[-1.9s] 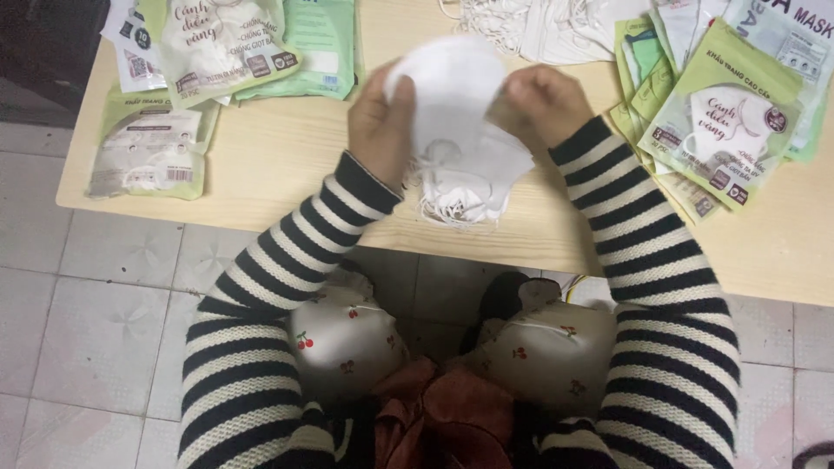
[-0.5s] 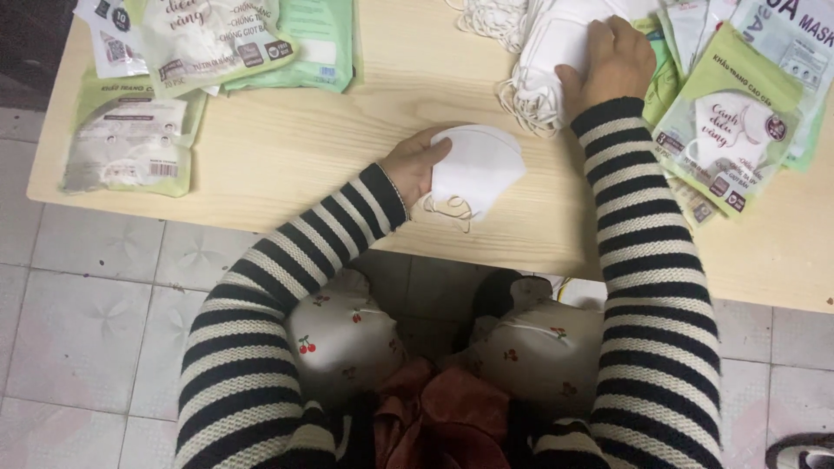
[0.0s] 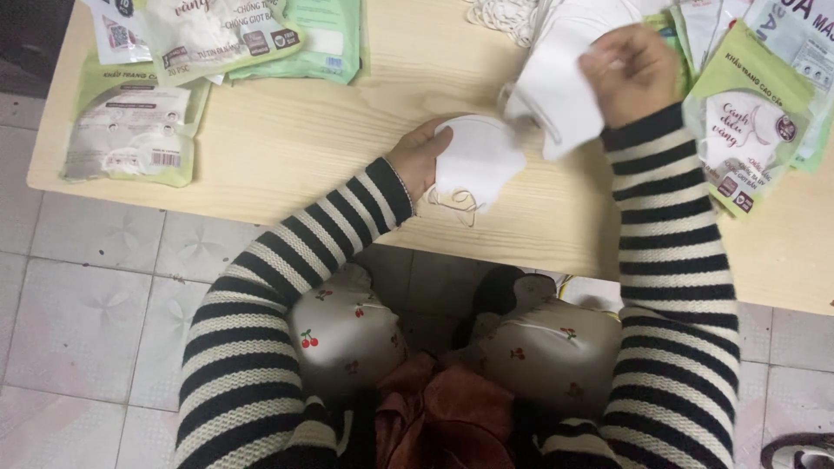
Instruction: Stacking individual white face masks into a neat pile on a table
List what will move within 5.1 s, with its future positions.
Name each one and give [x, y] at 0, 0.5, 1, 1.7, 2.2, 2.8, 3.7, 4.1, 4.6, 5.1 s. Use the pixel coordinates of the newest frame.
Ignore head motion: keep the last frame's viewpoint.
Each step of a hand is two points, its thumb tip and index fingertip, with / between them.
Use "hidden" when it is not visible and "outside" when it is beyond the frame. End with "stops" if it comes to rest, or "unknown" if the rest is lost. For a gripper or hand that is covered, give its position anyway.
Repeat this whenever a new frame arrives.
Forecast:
white face mask: [558, 94] [469, 168] [482, 166] [482, 166] hidden hidden hidden hidden hidden hidden
white face mask: hidden [581, 59] [574, 58] [566, 66] [479, 155] [482, 160] [482, 160] hidden hidden hidden
white face mask: hidden hidden hidden hidden hidden [585, 43] [561, 65] [514, 128] [479, 162] [479, 162]
right hand: [584, 52]/[595, 53] [472, 136]/[477, 128] [563, 84]/[609, 39] [596, 42]/[603, 53] [486, 132]/[496, 123] [527, 83]/[540, 79] [587, 60]/[594, 52] [528, 102]/[532, 100] [488, 118]/[486, 118] [558, 74]/[611, 19]

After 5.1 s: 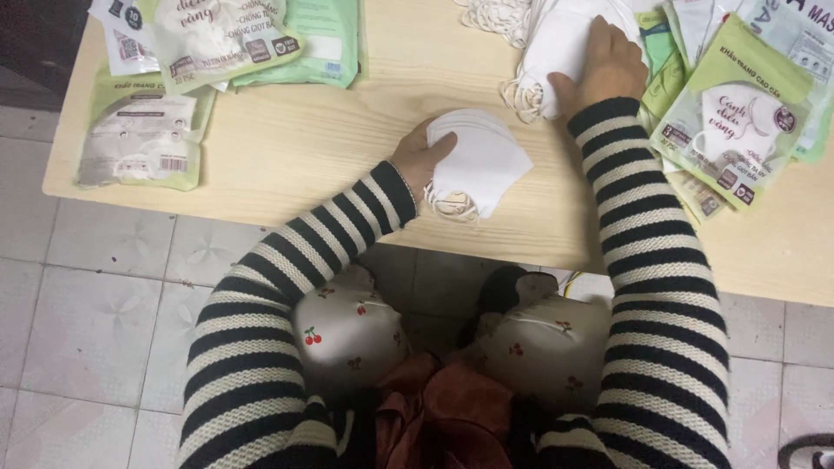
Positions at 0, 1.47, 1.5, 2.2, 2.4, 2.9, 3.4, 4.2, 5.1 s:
white face mask: [563, 55] [481, 171] [481, 171] [481, 171] [481, 171] hidden hidden hidden hidden
white face mask: hidden [568, 59] [568, 59] [553, 58] [532, 86] [475, 166] [485, 165] [485, 165] hidden
white face mask: hidden hidden hidden hidden hidden [572, 55] [564, 53] [560, 56] [484, 159]
left hand: [455, 134]/[460, 117] [462, 135]/[459, 117] [461, 135]/[458, 117] [457, 138]/[460, 118] [453, 135]/[459, 119] [461, 131]/[456, 112] [458, 139]/[458, 117] [457, 148]/[469, 133] [455, 134]/[466, 130]
right hand: [554, 76]/[605, 20] [487, 123]/[491, 120] [496, 112]/[499, 110] [591, 49]/[595, 42] [560, 65]/[567, 69] [486, 143]/[491, 136] [561, 72]/[613, 18] [573, 49]/[587, 45] [565, 49]/[609, 7]

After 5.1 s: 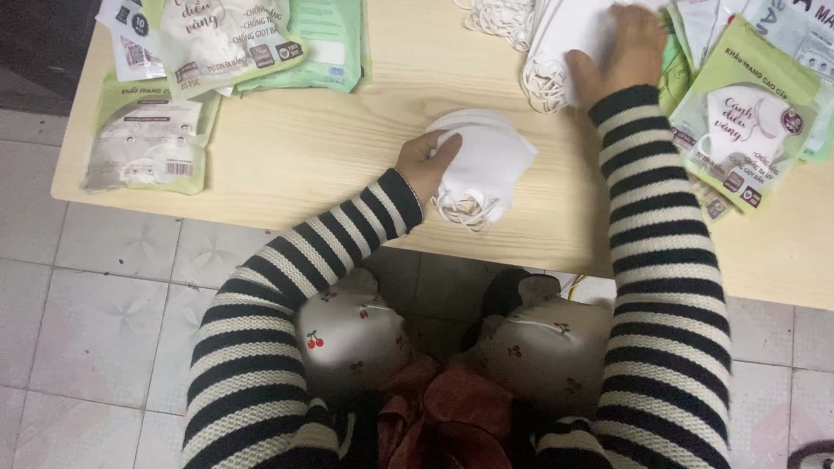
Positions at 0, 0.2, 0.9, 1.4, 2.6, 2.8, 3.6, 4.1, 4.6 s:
white face mask: [573, 39] [573, 39] [564, 49] [567, 48] [527, 90] [487, 153] stops
white face mask: hidden hidden hidden hidden hidden [581, 51] [567, 52] [560, 65] [551, 85]
left hand: [459, 137]/[470, 133] [460, 137]/[471, 132] [459, 134]/[471, 134] [458, 134]/[470, 134] [449, 128]/[429, 154] [442, 121]/[464, 130] [453, 130]/[466, 140] [453, 128]/[466, 137] [452, 129]/[459, 151]
right hand: [570, 52]/[614, 9] [571, 57]/outside [589, 53]/[611, 29] [583, 57]/[622, 12] [558, 47]/[563, 47] [502, 122]/[507, 120] [560, 76]/[612, 22] [592, 48]/[596, 30] [562, 65]/[579, 47]

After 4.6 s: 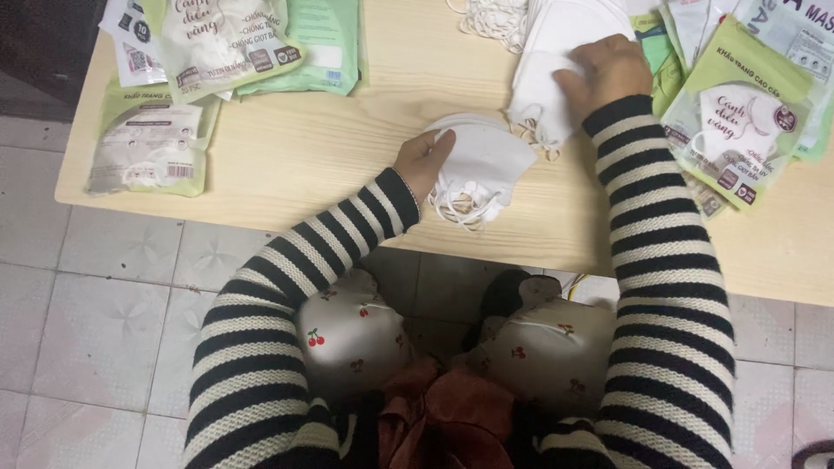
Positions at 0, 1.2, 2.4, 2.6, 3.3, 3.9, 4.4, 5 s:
white face mask: [547, 89] [513, 135] [489, 163] [489, 163] hidden hidden hidden hidden
white face mask: hidden hidden [549, 91] [546, 90] [503, 151] [488, 170] stops
white face mask: hidden hidden hidden hidden [565, 55] [553, 83] [548, 87] [533, 108]
left hand: [450, 132]/[458, 154] [450, 131]/[430, 156] [458, 138]/[469, 135] [459, 150]/[457, 110] [454, 123]/[474, 145] [462, 140]/[471, 151] [461, 141]/[461, 164] [457, 138]/[449, 164]
right hand: [558, 69]/[575, 51] [513, 106]/[517, 113] [547, 106]/[583, 68] [554, 104]/[579, 82] [515, 137]/[514, 113] [566, 81]/[598, 48] [560, 90]/[586, 61] [546, 83]/[559, 84]

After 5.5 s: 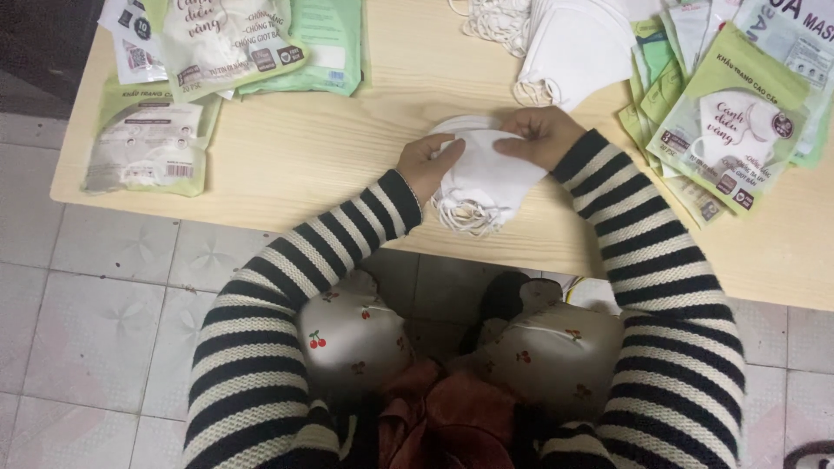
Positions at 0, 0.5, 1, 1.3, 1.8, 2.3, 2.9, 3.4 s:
white face mask: [576, 52] [576, 52] [576, 52] [552, 63] [551, 63] [552, 68] [497, 169] [497, 169]
left hand: [462, 142]/[454, 137] [462, 146]/[460, 141] [461, 146]/[459, 140] [461, 146]/[459, 139] [461, 146]/[458, 138] [460, 147]/[465, 127] [473, 145]/[470, 138] [466, 145]/[473, 141]
right hand: [490, 149]/[493, 140] [568, 79]/[626, 24] [579, 78]/[624, 12] [579, 72]/[607, 56] [560, 78]/[594, 47] [587, 42]/[600, 39] [500, 124]/[503, 122] [560, 86]/[606, 37]

